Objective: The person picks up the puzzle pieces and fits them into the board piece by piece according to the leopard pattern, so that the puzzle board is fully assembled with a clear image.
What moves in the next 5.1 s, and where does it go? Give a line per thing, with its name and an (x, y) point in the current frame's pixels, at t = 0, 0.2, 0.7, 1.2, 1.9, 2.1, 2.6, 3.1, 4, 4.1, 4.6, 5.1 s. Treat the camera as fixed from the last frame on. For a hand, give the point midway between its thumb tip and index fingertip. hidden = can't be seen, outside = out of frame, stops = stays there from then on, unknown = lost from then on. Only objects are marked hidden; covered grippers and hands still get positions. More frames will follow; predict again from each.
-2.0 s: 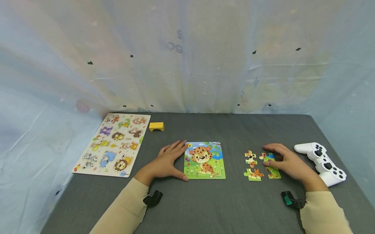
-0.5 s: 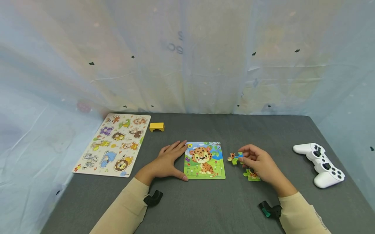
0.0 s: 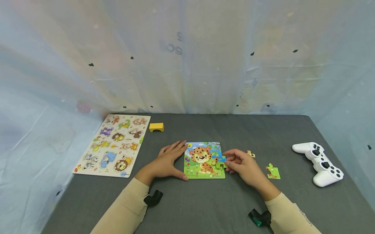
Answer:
green corner jigsaw piece: (273, 172) (273, 172) (273, 172) (273, 172) (273, 172) (273, 172) (273, 172) (273, 172) (273, 172) (273, 171) (272, 171) (253, 171)
right hand: (222, 160) (219, 158) (214, 159) (206, 173) (207, 172) (209, 169) (225, 160) (261, 154) (270, 165) (269, 169) (269, 167) (252, 167)

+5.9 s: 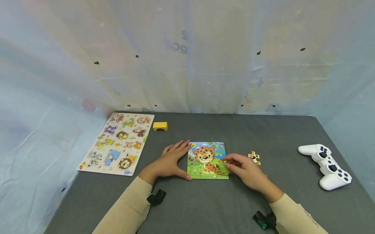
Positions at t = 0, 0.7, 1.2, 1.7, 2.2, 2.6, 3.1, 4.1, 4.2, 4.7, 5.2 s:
green and orange jigsaw piece: (259, 175) (259, 175) (259, 175) (259, 175) (259, 175) (259, 175) (259, 175) (258, 174) (257, 174) (239, 165) (218, 168)
right hand: (221, 164) (214, 168) (214, 172) (217, 176) (218, 177) (228, 157) (264, 136) (254, 178) (255, 177) (235, 163) (218, 167)

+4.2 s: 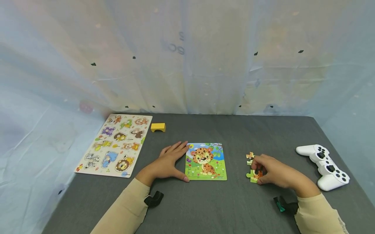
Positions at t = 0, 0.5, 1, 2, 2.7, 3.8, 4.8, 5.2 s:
green and orange jigsaw piece: (255, 175) (237, 167) (216, 169) (207, 171) stops
right hand: (253, 178) (233, 164) (216, 168) (204, 173) (198, 188) (201, 182) (253, 136) (258, 138)

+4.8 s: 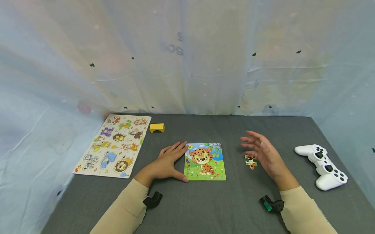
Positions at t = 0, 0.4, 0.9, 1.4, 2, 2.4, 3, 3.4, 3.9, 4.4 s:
leopard face jigsaw piece: (251, 161) (251, 161) (251, 160) (250, 157) (234, 158) (215, 160) (203, 157) (203, 158) stops
right hand: (252, 136) (257, 138) (247, 161) (245, 154) (232, 152) (216, 157) (202, 155) (203, 159) (199, 174) (199, 175)

